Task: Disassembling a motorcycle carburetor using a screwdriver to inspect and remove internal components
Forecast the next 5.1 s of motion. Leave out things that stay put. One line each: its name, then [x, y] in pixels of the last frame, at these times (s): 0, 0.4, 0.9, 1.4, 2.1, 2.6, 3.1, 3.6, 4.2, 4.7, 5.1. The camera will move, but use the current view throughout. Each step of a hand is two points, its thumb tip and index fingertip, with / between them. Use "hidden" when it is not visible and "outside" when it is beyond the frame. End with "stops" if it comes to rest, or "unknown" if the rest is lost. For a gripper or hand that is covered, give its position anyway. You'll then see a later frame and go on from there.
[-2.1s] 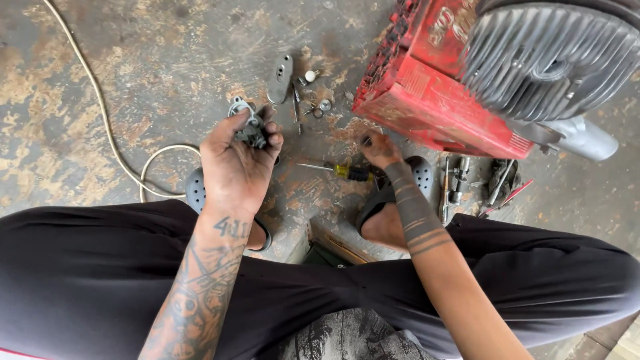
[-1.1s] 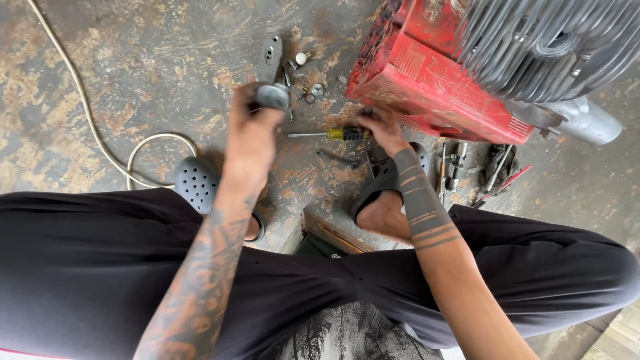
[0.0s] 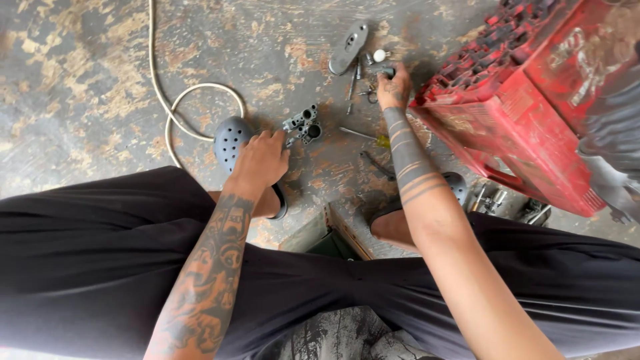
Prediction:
yellow and black screwdriver: [376, 139] [376, 139] [376, 139] [376, 139] [380, 145] [386, 121] [406, 137] [560, 250] outside [411, 322] [411, 321]
gray metal carburetor body: [303, 125] [303, 125] [303, 125] [303, 125] [315, 126] [309, 129] [307, 143] [311, 180] [272, 170] [277, 151] [277, 164]
small metal carburetor cover: [382, 73] [375, 107] stops
left hand: [285, 151]/[279, 139] [313, 136]/[309, 118] [298, 126]/[304, 112] [285, 144]/[280, 130] [319, 131]/[306, 116] [323, 144]/[303, 121] [283, 121]/[303, 112] [244, 153]/[308, 121] [259, 189]/[252, 101] [280, 172]/[239, 56] [298, 195]/[264, 102]
right hand: [384, 76]/[387, 67] [382, 126]/[385, 107] [379, 165]/[383, 155] [391, 153]/[404, 140] [392, 161]/[395, 148] [386, 157]/[379, 135] [362, 161]/[370, 143] [431, 226]/[441, 203] [438, 327]/[391, 281] [430, 301]/[386, 235] [442, 283]/[378, 233]

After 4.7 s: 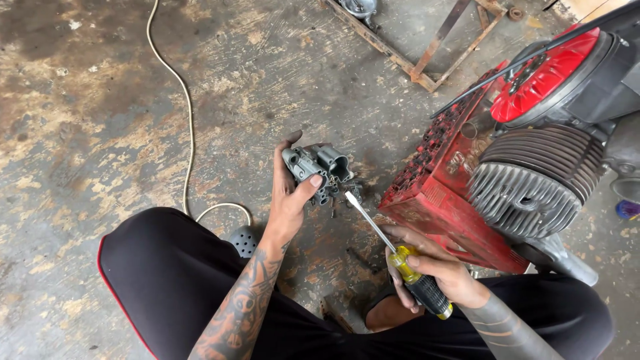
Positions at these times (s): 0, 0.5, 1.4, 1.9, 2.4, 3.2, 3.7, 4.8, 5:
yellow and black screwdriver: [396, 254] [395, 253] [393, 248] [386, 255] [390, 253] [377, 254] [381, 253] [391, 232] [389, 247]
gray metal carburetor body: [317, 171] [319, 171] [315, 172] [314, 175] [312, 174] [312, 174] [314, 176] [322, 184] [324, 185]
left hand: [319, 179]/[299, 133] [328, 189]/[312, 148] [331, 195]/[308, 152] [330, 198]/[307, 156] [326, 198]/[306, 157] [325, 194]/[304, 156] [331, 197]/[308, 159] [318, 179]/[307, 165] [329, 188]/[317, 164]
right hand: [410, 260]/[378, 232] [414, 247]/[373, 229] [414, 244]/[387, 237] [402, 246]/[364, 227] [410, 251]/[378, 234] [394, 253]/[360, 230] [394, 249]/[360, 227] [384, 247]/[381, 220] [394, 252]/[377, 236]

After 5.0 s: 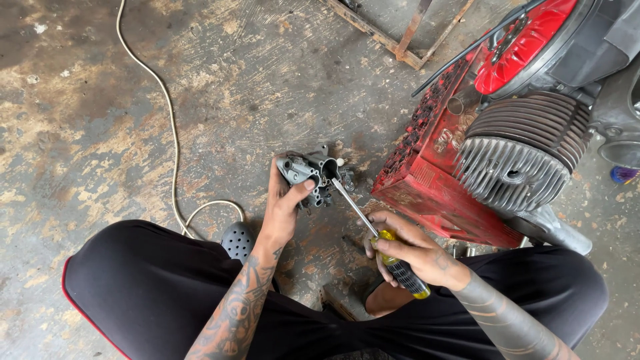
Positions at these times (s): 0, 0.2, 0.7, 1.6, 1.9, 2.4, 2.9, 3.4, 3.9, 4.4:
yellow and black screwdriver: [378, 236] [377, 242] [384, 240] [384, 246] [364, 228] [380, 242] [380, 247] [374, 236] [391, 215] [387, 217]
gray metal carburetor body: [308, 177] [303, 171] [301, 175] [302, 177] [303, 175] [306, 174] [301, 175] [300, 177] [269, 168] [283, 173]
left hand: [313, 181]/[301, 156] [322, 193]/[300, 154] [315, 206]/[297, 158] [318, 207]/[298, 159] [319, 206]/[299, 161] [288, 173]/[290, 152] [282, 164]/[300, 145] [273, 162]/[300, 146] [225, 150]/[276, 140] [246, 158]/[280, 143]
right hand: [383, 240]/[366, 225] [391, 237]/[361, 230] [396, 231]/[359, 213] [394, 235]/[356, 220] [370, 248]/[353, 219] [384, 237]/[357, 221] [390, 263]/[369, 237] [389, 246]/[364, 225] [401, 217]/[385, 203] [397, 233]/[375, 210]

